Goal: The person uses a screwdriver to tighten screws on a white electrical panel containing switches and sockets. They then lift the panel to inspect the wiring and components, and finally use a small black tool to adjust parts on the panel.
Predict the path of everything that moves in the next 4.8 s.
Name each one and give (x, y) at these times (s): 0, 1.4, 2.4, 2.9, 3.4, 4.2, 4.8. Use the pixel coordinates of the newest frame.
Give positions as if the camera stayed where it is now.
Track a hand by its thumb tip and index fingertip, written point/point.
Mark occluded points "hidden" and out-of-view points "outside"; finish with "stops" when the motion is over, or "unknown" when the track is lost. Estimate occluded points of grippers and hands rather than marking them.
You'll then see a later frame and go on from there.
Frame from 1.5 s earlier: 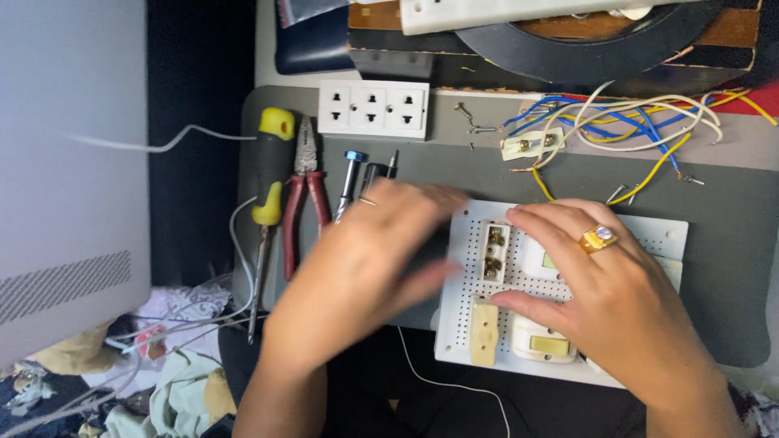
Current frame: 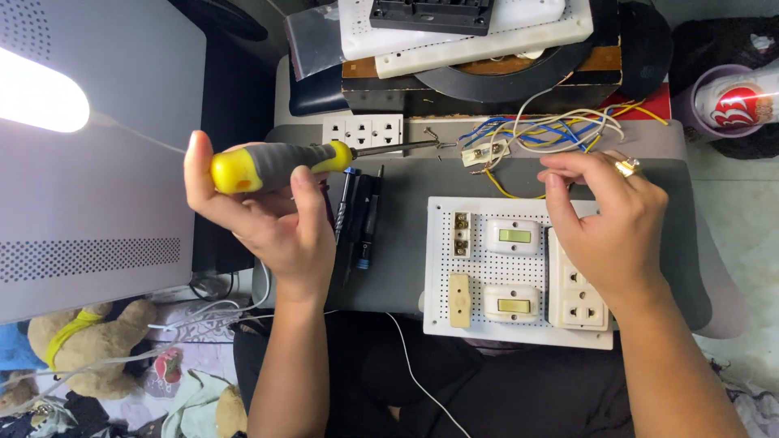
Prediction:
yellow and grey screwdriver: (310, 158) (255, 184) (245, 221) (267, 224) (282, 258) (397, 211) (475, 189)
small silver screw: (447, 145) hidden (477, 196) (496, 223) (498, 226) (463, 232) hidden
left hand: (297, 169)/(200, 144) (240, 195)/(114, 170) (198, 228)/(74, 189) (214, 237)/(83, 218) (337, 249)/(216, 188) (381, 236)/(339, 114) (505, 225)/(474, 106)
right hand: (562, 170)/(549, 166) (487, 160)/(461, 136) (494, 204)/(491, 211) (514, 222)/(507, 220) (509, 224)/(501, 224) (464, 231)/(471, 230) (476, 216)/(498, 240)

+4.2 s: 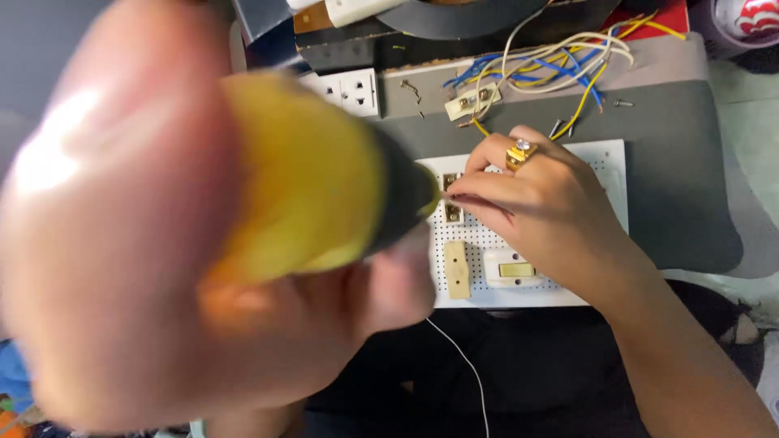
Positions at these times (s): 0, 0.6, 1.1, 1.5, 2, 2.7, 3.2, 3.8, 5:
yellow and grey screwdriver: (353, 183) (425, 143) (444, 159) hidden hidden hidden hidden hidden hidden
left hand: (338, 215)/(258, 69) (467, 185)/(406, 25) (508, 240)/(435, 33) unknown
right hand: (450, 196)/(457, 194) (462, 177)/(489, 201) (456, 217)/(486, 202) (450, 224)/(444, 179) (448, 227)/(453, 191) (447, 229)/(451, 160) (450, 227)/(453, 196) (449, 226)/(481, 192) (443, 214)/(456, 176)

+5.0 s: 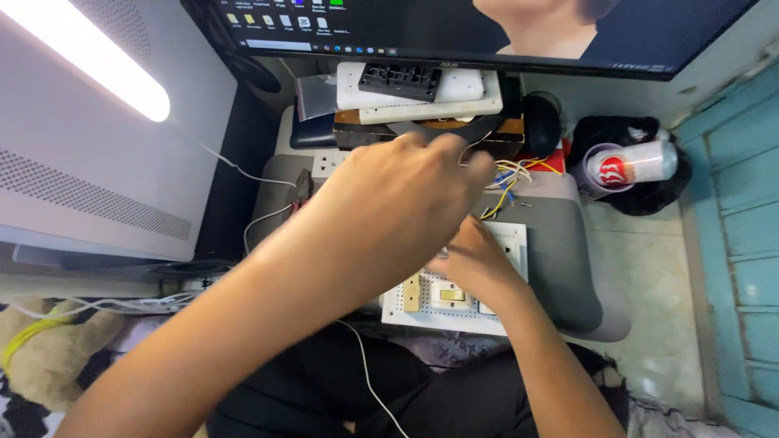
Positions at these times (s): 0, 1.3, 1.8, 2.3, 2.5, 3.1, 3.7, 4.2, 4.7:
left hand: (417, 203)/(451, 187) (405, 162)/(426, 173) (448, 208)/(481, 151) (435, 192)/(474, 195) (424, 159)/(450, 157) (428, 165)/(453, 168) (439, 200)/(504, 195) (434, 180)/(464, 193) (473, 177)/(427, 162)
right hand: (409, 249)/(421, 225) (414, 259)/(421, 241) (412, 259)/(419, 244) (413, 262)/(418, 247) (414, 261)/(421, 242) (414, 261)/(415, 238) (413, 259)/(424, 215) (414, 261)/(414, 234) (412, 262)/(427, 241)

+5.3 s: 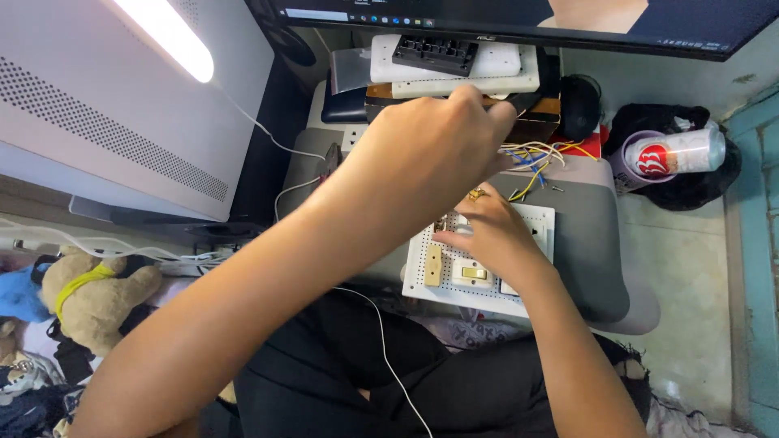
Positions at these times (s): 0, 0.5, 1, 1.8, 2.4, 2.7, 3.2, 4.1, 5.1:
yellow and grey screwdriver: hidden hidden hidden (309, 192) (288, 218) (300, 213) (308, 197) stops
cream fuse cover: hidden hidden hidden (464, 165) (464, 165) (464, 165) (464, 165) hidden (445, 214)
left hand: (508, 153)/(469, 140) (464, 155)/(497, 159) (470, 154)/(487, 160) (294, 167)/(292, 170) (287, 233)/(288, 229) (305, 240)/(302, 222) (329, 225)/(332, 204) (432, 165)/(428, 155) (452, 238)/(454, 185)
right hand: (435, 237)/(445, 219) (434, 233)/(438, 201) (435, 236)/(438, 207) (436, 238)/(436, 197) (487, 190)/(487, 177) (505, 181)/(499, 174) (507, 180)/(501, 172) (498, 184)/(493, 179) (450, 220)/(452, 204)

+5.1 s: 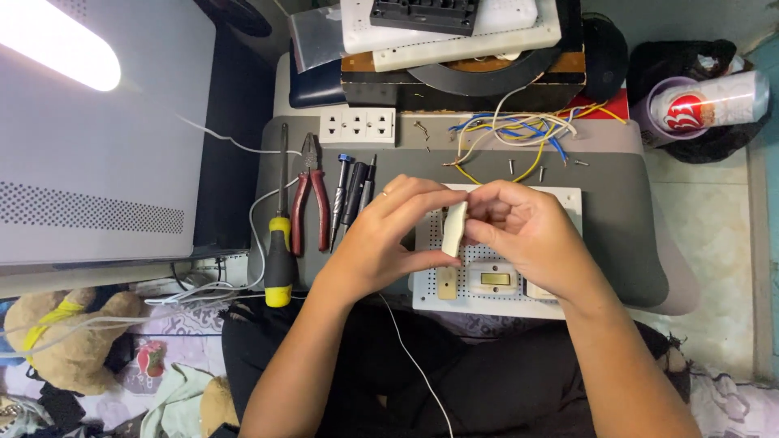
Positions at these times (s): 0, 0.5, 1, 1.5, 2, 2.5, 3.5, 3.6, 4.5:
white perforated electrical panel: (497, 252) (497, 252) (497, 252) (497, 252) (497, 252) (495, 230) (458, 209) stops
cream fuse cover: (454, 229) (441, 218) (442, 218) (443, 221) (443, 218) (468, 189) (499, 163) (499, 164) (498, 170)
left hand: (465, 258)/(464, 197) (443, 246)/(441, 193) (447, 248)/(442, 194) (447, 249)/(445, 197) (449, 246)/(449, 195) (407, 199)/(410, 167) (426, 212)/(358, 119) (423, 212)/(358, 119) (416, 210)/(358, 115)
right hand: (458, 229)/(458, 208) (452, 228)/(449, 205) (447, 238)/(448, 212) (458, 242)/(455, 222) (477, 238)/(473, 200) (501, 222)/(520, 190) (509, 198)/(514, 134) stops

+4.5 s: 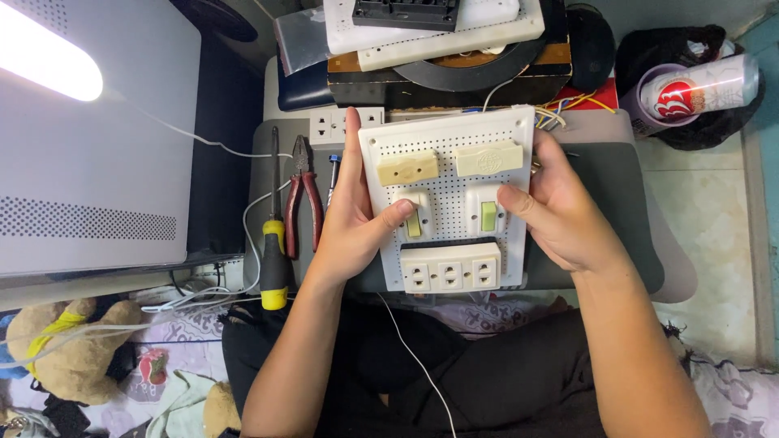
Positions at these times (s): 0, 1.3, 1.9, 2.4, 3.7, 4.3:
white perforated electrical panel: (450, 201) (468, 195) (466, 188) (465, 194) stops
cream fuse cover: (489, 159) (514, 148) stops
left hand: (409, 202)/(348, 111) (421, 218)/(424, 172) (422, 224)/(421, 170) (426, 213)/(419, 168) (417, 195)/(411, 176) (434, 209)/(420, 174)
right hand: (502, 190)/(509, 128) (526, 160)/(537, 126) (515, 197)/(532, 116) (499, 194)/(529, 120) (500, 208)/(531, 115) (499, 214)/(532, 114)

